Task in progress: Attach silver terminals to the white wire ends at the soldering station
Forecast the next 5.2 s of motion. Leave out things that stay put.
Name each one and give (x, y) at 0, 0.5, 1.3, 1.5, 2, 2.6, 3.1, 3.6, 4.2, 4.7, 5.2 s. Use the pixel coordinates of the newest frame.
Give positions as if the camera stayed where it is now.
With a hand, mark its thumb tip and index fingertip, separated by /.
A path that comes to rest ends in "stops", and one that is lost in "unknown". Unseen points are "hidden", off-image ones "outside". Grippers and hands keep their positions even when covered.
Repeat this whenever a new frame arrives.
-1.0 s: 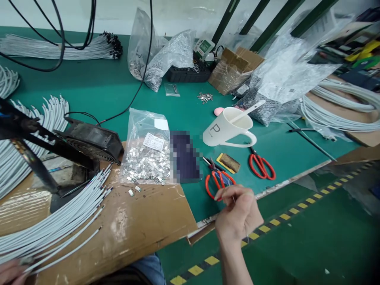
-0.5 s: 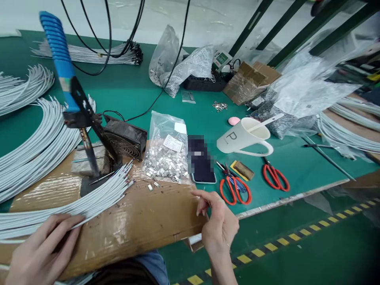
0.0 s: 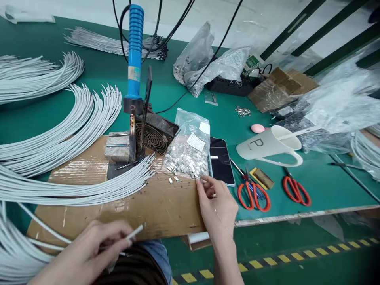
white wire: hidden (105, 208) (103, 221) (104, 224) (105, 227) (108, 233) (60, 242) (53, 243) (103, 222) (105, 219) (106, 218)
small silver terminal: (198, 179) (177, 188) (122, 211) (123, 213) (124, 218) (129, 222) (129, 217) (126, 211) (129, 206) (129, 203) (131, 203)
thin solder wire: (216, 213) (197, 230) (152, 226) (154, 227) (157, 231) (163, 236) (153, 244) (153, 241) (157, 228) (160, 223) (160, 219)
right hand: (199, 181)/(199, 180) (174, 190)/(176, 192) (124, 209)/(118, 210) (125, 212)/(118, 212) (125, 218)/(120, 219) (129, 223)/(120, 227) (132, 220)/(126, 225) (132, 216)/(124, 214) (135, 203)/(130, 205) (133, 200)/(128, 199) (134, 199)/(130, 201)

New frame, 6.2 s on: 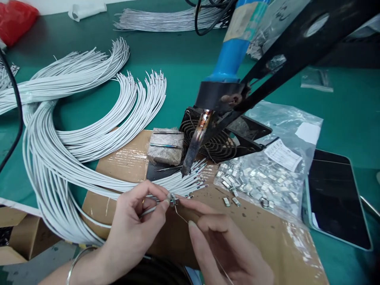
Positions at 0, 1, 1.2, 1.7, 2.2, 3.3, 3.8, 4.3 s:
white wire: (149, 211) (154, 196) (155, 192) (158, 185) stops
small silver terminal: (175, 201) (179, 187) (182, 183) (185, 179) stops
thin solder wire: (211, 252) (217, 232) (221, 229) (230, 227) stops
left hand: (168, 199)/(165, 209) (171, 186)/(171, 194) (174, 183)/(172, 191) (180, 177)/(175, 183) stops
right hand: (191, 220)/(194, 240) (191, 199)/(192, 212) (194, 194)/(196, 209) (197, 188)/(199, 201) (197, 188)/(201, 203) (196, 188)/(200, 202) stops

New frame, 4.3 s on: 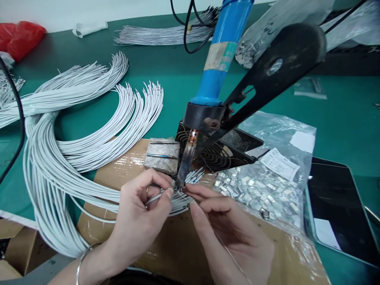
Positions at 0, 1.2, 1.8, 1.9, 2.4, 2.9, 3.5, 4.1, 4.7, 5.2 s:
white wire: (153, 199) (155, 201) (154, 201) (155, 201) (155, 203) stops
thin solder wire: (223, 245) (219, 243) (217, 241) (218, 242) (218, 243) (216, 242) (211, 243) (212, 247) stops
right hand: (191, 201)/(192, 215) (191, 200)/(192, 215) (191, 200)/(192, 214) (191, 201)/(192, 215) (188, 202)/(190, 213) (188, 201)/(189, 212) (187, 202)/(186, 210) (187, 202)/(187, 209) stops

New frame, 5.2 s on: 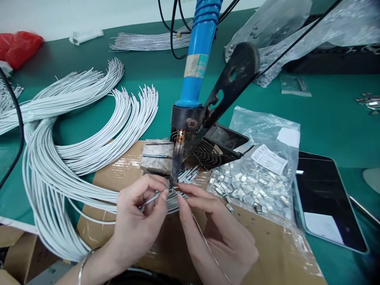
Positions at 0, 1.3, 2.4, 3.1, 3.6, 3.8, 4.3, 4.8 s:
white wire: (149, 200) (148, 212) outside stops
white wire: hidden hidden (168, 242) (150, 251) (146, 248) (144, 245) (146, 250) (146, 247)
small silver terminal: (175, 189) (175, 201) (190, 280) stops
small silver terminal: hidden hidden (212, 210) (177, 241) (175, 237) (178, 237) (175, 244) (176, 248)
thin solder wire: (204, 239) (214, 246) (263, 273) outside outside outside outside outside
left hand: (166, 192)/(167, 198) (166, 200)/(164, 210) (151, 243)/(162, 245) (174, 241)/(167, 245) (171, 238)/(165, 250) (168, 232)/(163, 247) (171, 239)/(162, 251) (171, 243)/(164, 254)
right hand: (181, 198)/(179, 203) (227, 200)/(222, 205) (213, 213)/(214, 215) (181, 240)/(177, 244) (178, 235)/(172, 238) (178, 237)/(172, 242) (175, 242)/(169, 241) (176, 249)/(168, 243)

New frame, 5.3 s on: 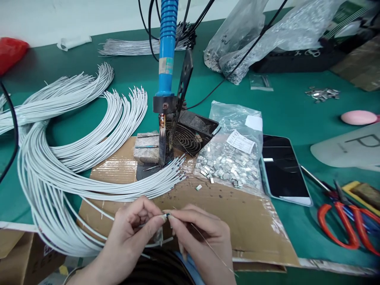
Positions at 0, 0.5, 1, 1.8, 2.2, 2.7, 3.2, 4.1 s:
white wire: (144, 224) (143, 228) (100, 215) (97, 213) (97, 213) (100, 215) (141, 229) (140, 220)
small silver terminal: (168, 215) (167, 217) (167, 218) (164, 219) (163, 219) (164, 228) (166, 233) (164, 215)
thin solder wire: (207, 242) (218, 245) (220, 257) (208, 236) (203, 240) (205, 246) (212, 246) (210, 233)
left hand: (163, 211)/(159, 227) (163, 214)/(160, 231) (162, 214)/(156, 235) (157, 213)/(153, 230) (158, 214)/(150, 231) (161, 220)/(154, 237) (163, 226)/(155, 240) (161, 211)/(155, 226)
right hand: (168, 215)/(162, 212) (188, 215)/(174, 212) (174, 224)/(161, 218) (178, 215)/(171, 214) (162, 218)/(159, 221) (165, 226)/(159, 228) (166, 230)/(159, 236) (168, 215)/(160, 216)

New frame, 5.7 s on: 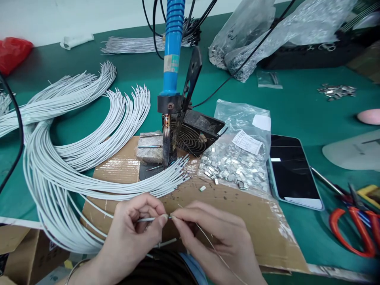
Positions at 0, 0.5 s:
left hand: (172, 216)/(164, 221) (166, 207)/(160, 220)
right hand: (174, 218)/(167, 229) (173, 211)/(161, 204)

